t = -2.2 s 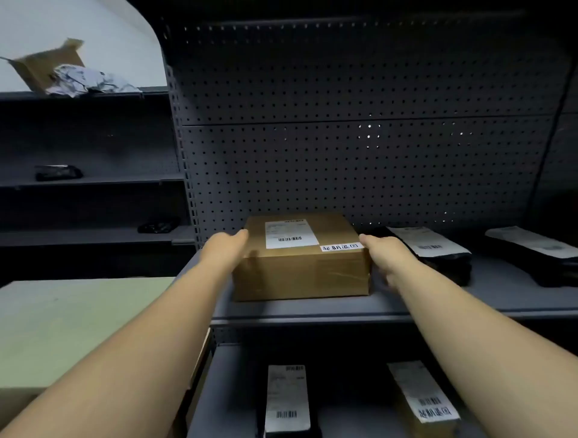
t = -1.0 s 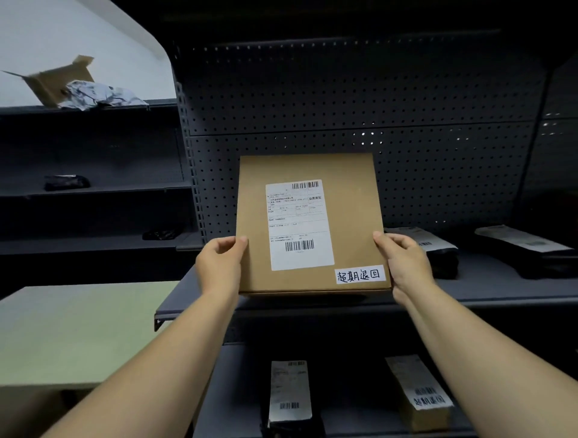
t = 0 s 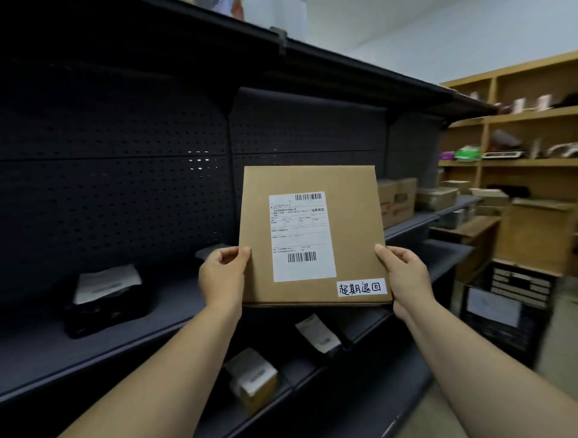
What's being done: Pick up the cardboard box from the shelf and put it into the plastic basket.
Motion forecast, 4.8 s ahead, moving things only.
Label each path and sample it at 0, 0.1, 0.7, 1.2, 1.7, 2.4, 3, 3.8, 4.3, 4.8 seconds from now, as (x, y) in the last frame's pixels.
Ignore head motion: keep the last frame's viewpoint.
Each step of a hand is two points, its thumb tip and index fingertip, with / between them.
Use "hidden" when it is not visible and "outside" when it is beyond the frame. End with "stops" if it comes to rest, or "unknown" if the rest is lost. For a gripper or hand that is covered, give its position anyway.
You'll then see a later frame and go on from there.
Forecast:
flat plain cardboard box: (313, 236) (360, 234) (514, 245) (530, 222) (532, 221) (528, 231) (520, 264) (514, 294) (513, 307) (513, 314)
left hand: (244, 244)/(242, 248) (293, 239)/(293, 244) (451, 239)/(449, 242) (481, 216)/(479, 218) (492, 217)/(490, 219) (496, 224)/(494, 226) (491, 250)/(489, 252) (488, 280)/(490, 282) (488, 291)/(488, 294) (488, 298)/(487, 300)
right hand: (374, 245)/(378, 250) (420, 243)/(425, 248) outside outside (572, 227)/(575, 232) (560, 231)/(563, 235) (545, 263)/(546, 268) (542, 294)/(542, 298) (539, 308)/(536, 312) (537, 314)/(537, 318)

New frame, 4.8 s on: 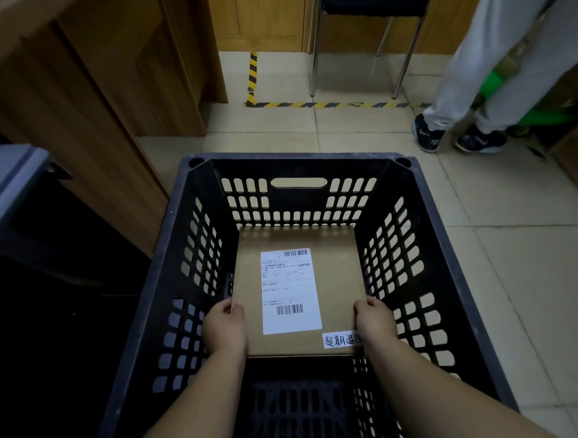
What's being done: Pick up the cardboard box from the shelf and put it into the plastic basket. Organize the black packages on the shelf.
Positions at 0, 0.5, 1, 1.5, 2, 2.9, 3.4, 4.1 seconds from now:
left hand: (235, 300)/(234, 300) (248, 285)/(235, 278) (237, 159)/(230, 161) unknown
right hand: (358, 302)/(354, 296) (353, 285)/(359, 269) (380, 182)/(380, 172) unknown

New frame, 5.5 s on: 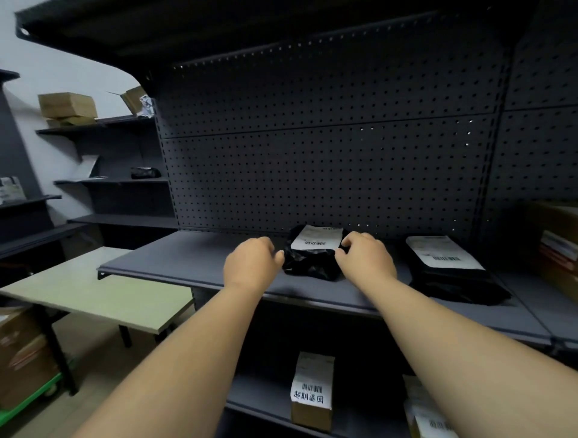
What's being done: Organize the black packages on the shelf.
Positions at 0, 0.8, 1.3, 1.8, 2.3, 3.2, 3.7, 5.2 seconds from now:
plump black package with white label: (315, 251) (318, 253) (308, 238) (305, 230) (308, 240) (308, 253) stops
left hand: (279, 246)/(269, 250) (295, 228)/(292, 240) (285, 222)/(287, 228) (284, 225)/(281, 222) (289, 225)/(283, 228) (290, 229)/(279, 239) (308, 222)/(300, 223) (415, 240)/(407, 253)
right hand: (342, 245)/(344, 242) (335, 243)/(330, 246) (326, 229)/(323, 234) (327, 231)/(326, 230) (327, 235)/(326, 237) (336, 228)/(342, 239) (342, 226)/(349, 222) (460, 255)/(460, 261)

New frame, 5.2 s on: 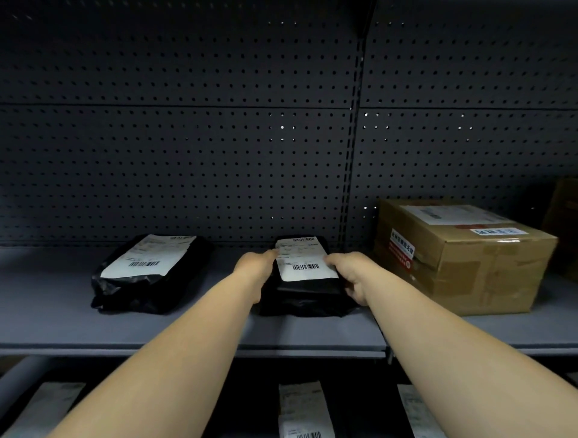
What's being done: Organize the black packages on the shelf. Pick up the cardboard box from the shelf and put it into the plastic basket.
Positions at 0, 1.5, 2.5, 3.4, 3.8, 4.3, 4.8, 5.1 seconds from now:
flat black package with white label: (304, 275) (286, 242) (286, 274) (297, 280) stops
left hand: (279, 247)/(273, 260) (255, 240)/(257, 235) (260, 258)/(261, 262) (271, 246)/(259, 249) (309, 241)/(296, 240) (410, 240)/(383, 237) (474, 244)/(443, 248) (451, 230)/(421, 226)
right hand: (322, 259)/(321, 266) (316, 238)/(317, 234) (306, 262)/(307, 266) (314, 242)/(319, 235) (350, 241)/(353, 231) (471, 242)/(463, 228) (566, 243)/(551, 230) (554, 227)/(541, 218)

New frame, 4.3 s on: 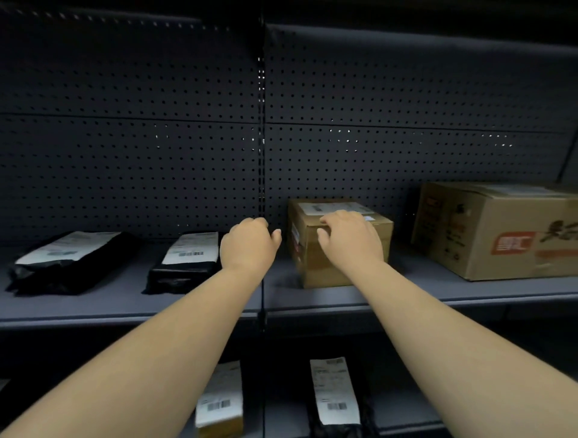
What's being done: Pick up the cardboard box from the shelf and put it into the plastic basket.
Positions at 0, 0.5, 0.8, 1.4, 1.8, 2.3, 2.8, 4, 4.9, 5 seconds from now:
taped cardboard box with red print: (336, 242) (336, 242) (336, 242) (341, 243) (342, 241) (347, 231) (354, 224) (353, 229) (308, 211) (300, 211)
left hand: (276, 224)/(262, 224) (319, 225)/(305, 230) (310, 216)/(295, 215) (303, 206)/(301, 219) (305, 210)/(304, 215) (308, 214)/(310, 211) (317, 228)/(321, 219) (355, 160)/(339, 160) (277, 148)/(265, 154) (263, 150)/(253, 156)
right hand: (319, 224)/(321, 216) (387, 224)/(385, 216) (386, 214)/(385, 208) (375, 210)/(371, 218) (377, 213)/(373, 220) (394, 219)/(388, 218) (404, 234)/(396, 226) (404, 235)/(397, 224) (369, 199)/(362, 217) (365, 197)/(357, 214)

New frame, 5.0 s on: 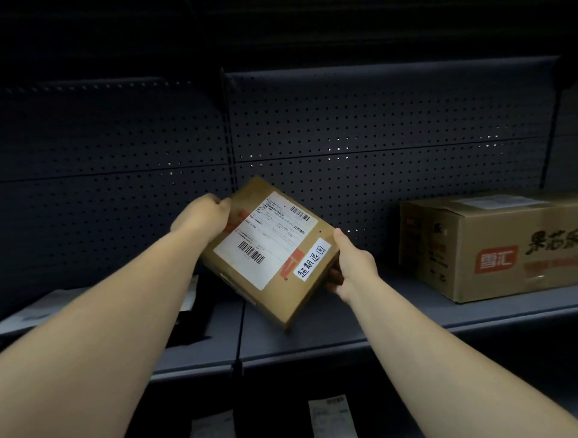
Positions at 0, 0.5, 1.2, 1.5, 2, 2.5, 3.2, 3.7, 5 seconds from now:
taped cardboard box with red print: (271, 249) (278, 243) (281, 245) (287, 250) (352, 261) outside outside outside outside
left hand: (224, 195)/(218, 201) (214, 228)/(219, 233) (214, 238)/(221, 242) (221, 238)/(226, 246) (274, 246)/(280, 255) (527, 278)/(538, 298) outside outside outside
right hand: (331, 231)/(326, 248) (330, 217)/(327, 209) (341, 229)/(335, 217) (347, 235)/(342, 225) (433, 248)/(425, 234) outside unknown

